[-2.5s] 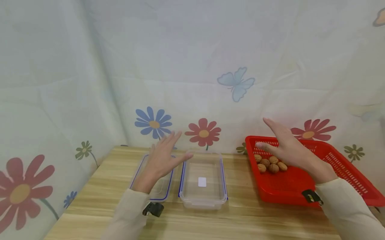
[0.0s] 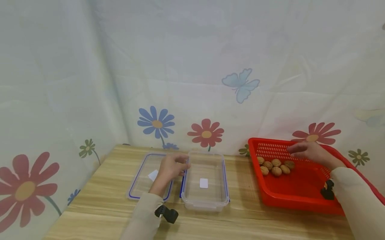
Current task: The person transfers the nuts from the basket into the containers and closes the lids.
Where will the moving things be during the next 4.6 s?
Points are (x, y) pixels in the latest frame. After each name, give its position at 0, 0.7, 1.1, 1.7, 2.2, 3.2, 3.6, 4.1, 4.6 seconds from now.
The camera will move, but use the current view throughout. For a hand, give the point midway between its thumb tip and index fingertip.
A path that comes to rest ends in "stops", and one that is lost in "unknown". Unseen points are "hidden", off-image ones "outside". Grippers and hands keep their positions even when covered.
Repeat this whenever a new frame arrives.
brown walnut: (290, 165) (290, 165) (290, 166) (286, 154) (278, 141) (246, 144) (228, 154) (213, 166) (201, 179)
right hand: (282, 152) (282, 162) (282, 164) (277, 151) (270, 140) (242, 143) (225, 152) (209, 164) (197, 176)

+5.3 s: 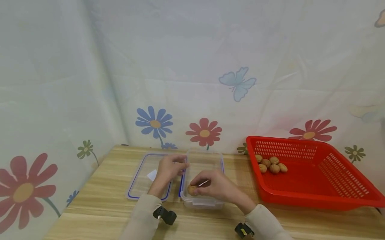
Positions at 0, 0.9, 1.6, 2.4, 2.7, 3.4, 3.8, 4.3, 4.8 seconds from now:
right hand: (188, 187) (187, 190) (196, 179) (237, 145) (251, 138) (261, 142) (264, 148) (266, 154) (267, 158)

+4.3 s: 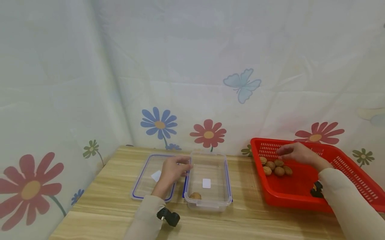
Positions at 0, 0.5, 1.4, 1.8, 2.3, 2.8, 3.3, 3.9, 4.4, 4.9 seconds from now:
brown walnut: (279, 163) (279, 163) (280, 165) (281, 163) (279, 157) (276, 149) (266, 145) (253, 153) (238, 163) (223, 177)
right hand: (271, 156) (272, 160) (274, 163) (274, 160) (271, 156) (267, 148) (260, 144) (249, 151) (234, 161) (219, 173)

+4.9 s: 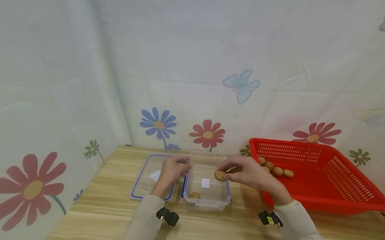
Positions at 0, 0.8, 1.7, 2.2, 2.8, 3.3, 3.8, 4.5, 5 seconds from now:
brown walnut: (221, 175) (208, 191) (205, 197) (205, 198) stops
right hand: (217, 172) (204, 188) (200, 195) (201, 196) (203, 188) (218, 173) (236, 158) (259, 143) (268, 147)

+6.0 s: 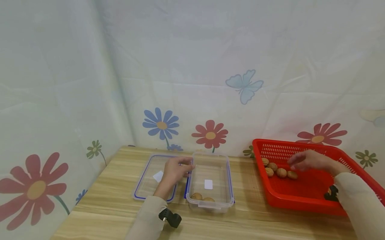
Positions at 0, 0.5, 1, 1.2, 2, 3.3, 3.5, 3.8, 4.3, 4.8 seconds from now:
brown walnut: (292, 175) (292, 174) (291, 173) (291, 170) (281, 151) (244, 161) (237, 168) (232, 175) (224, 189) (222, 195)
right hand: (283, 165) (281, 170) (281, 169) (281, 167) (272, 150) (238, 159) (232, 166) (226, 173) (218, 187) (215, 193)

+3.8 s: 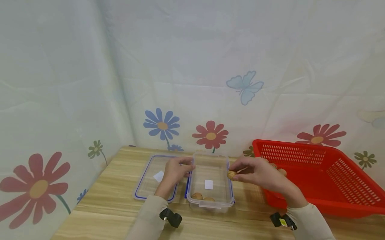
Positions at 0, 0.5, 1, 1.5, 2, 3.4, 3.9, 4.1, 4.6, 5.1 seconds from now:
brown walnut: (232, 175) (225, 189) (222, 195) (222, 199) stops
right hand: (227, 173) (219, 187) (216, 193) (216, 194) (217, 193) (256, 151) (263, 151) (266, 152) (270, 158) (273, 165)

